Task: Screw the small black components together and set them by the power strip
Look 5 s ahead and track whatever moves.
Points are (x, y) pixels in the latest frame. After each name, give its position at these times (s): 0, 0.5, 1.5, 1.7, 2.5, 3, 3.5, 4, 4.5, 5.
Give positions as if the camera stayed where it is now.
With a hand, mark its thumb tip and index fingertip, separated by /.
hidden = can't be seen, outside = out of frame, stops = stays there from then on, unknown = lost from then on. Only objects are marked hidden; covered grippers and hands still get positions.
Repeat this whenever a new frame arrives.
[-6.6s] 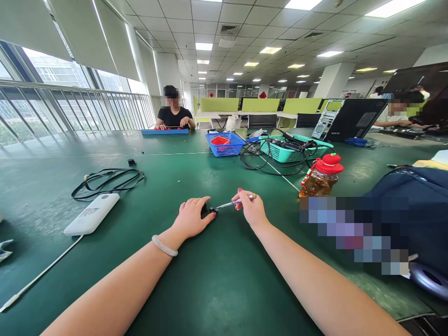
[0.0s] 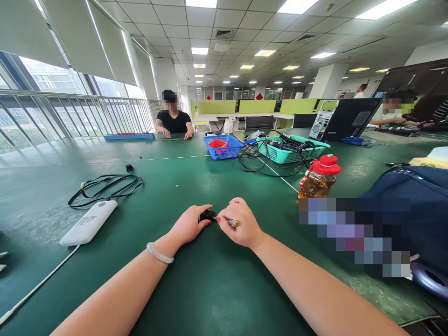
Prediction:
small silver screwdriver: (228, 221) (222, 233) (217, 244) (220, 239) (220, 237) (223, 236) (224, 231) (223, 231) (224, 230) (230, 210)
right hand: (220, 217)/(221, 225) (213, 229)/(216, 233) (208, 238)/(215, 239) (209, 234)/(216, 237) (209, 232)/(216, 236) (212, 231)/(218, 235) (216, 227)/(219, 233) (214, 227)/(218, 233) (215, 224)/(219, 230) (223, 206)/(221, 214)

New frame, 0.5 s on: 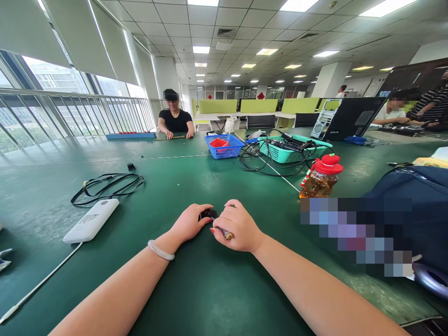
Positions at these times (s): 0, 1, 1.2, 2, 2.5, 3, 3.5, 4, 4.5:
small silver screwdriver: (223, 231) (218, 243) (221, 238) (221, 235) (224, 234) (225, 229) (224, 230) (225, 228) (231, 209)
right hand: (214, 227)/(217, 231) (209, 236)/(216, 238) (210, 232)/(217, 235) (210, 231)/(217, 234) (213, 229)/(219, 234) (217, 225)/(220, 232) (215, 226)/(219, 231) (217, 223)/(220, 229) (224, 205)/(222, 212)

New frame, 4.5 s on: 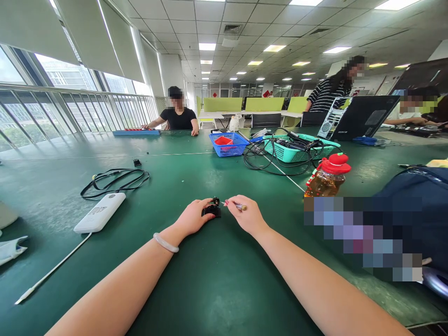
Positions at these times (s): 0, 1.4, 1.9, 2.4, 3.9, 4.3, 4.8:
small silver screwdriver: (235, 205) (235, 209) (230, 216) (230, 212) (236, 200) (236, 203) (239, 203)
small rounded black component: (216, 202) (220, 204) (220, 204) (220, 204) (220, 204) (220, 206) (216, 211)
left hand: (213, 214)/(214, 200) (214, 218)/(215, 205) (215, 219)/(216, 205) (215, 219)/(217, 206) (205, 204)/(207, 206) (216, 215)/(221, 203) (222, 219)/(219, 204)
right hand: (228, 201)/(226, 209) (224, 204)/(228, 218) (219, 213)/(225, 226) (218, 210)/(219, 221) (233, 194)/(229, 203) (233, 194)/(230, 204) (240, 190)/(234, 205)

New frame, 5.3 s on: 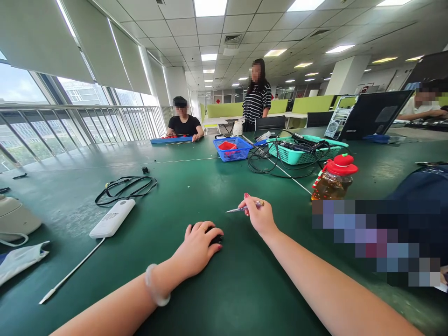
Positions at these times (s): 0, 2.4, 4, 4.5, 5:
black plastic housing: (214, 240) (99, 255) hidden (102, 260) (102, 260)
left hand: (219, 244)/(223, 237) (100, 250)/(105, 245) unknown

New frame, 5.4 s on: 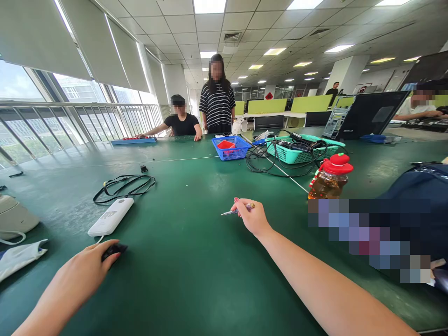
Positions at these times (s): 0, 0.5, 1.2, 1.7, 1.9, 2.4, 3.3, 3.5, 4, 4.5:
small silver screwdriver: (237, 210) (234, 206) (226, 225) (224, 229) (221, 239) (221, 238) (221, 233) stops
black plastic housing: (113, 251) (211, 210) stops
left hand: (119, 248)/(121, 242) (209, 212)/(215, 202) (212, 214)/(214, 202) stops
right hand: (234, 198)/(232, 213) (228, 205)/(227, 209) (218, 222)/(221, 227) (216, 227)/(220, 229) (212, 233)/(219, 235) (212, 232)/(219, 235) (212, 227)/(218, 231) stops

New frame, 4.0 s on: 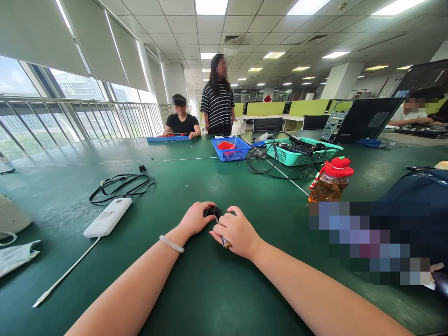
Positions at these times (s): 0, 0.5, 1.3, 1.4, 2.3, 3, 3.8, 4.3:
right hand: (212, 230)/(219, 234) (212, 230)/(220, 234) (215, 232)/(221, 234) (216, 231)/(219, 233) (222, 230)/(222, 234) (220, 233)/(222, 236) (217, 234)/(224, 239) (216, 235)/(221, 236)

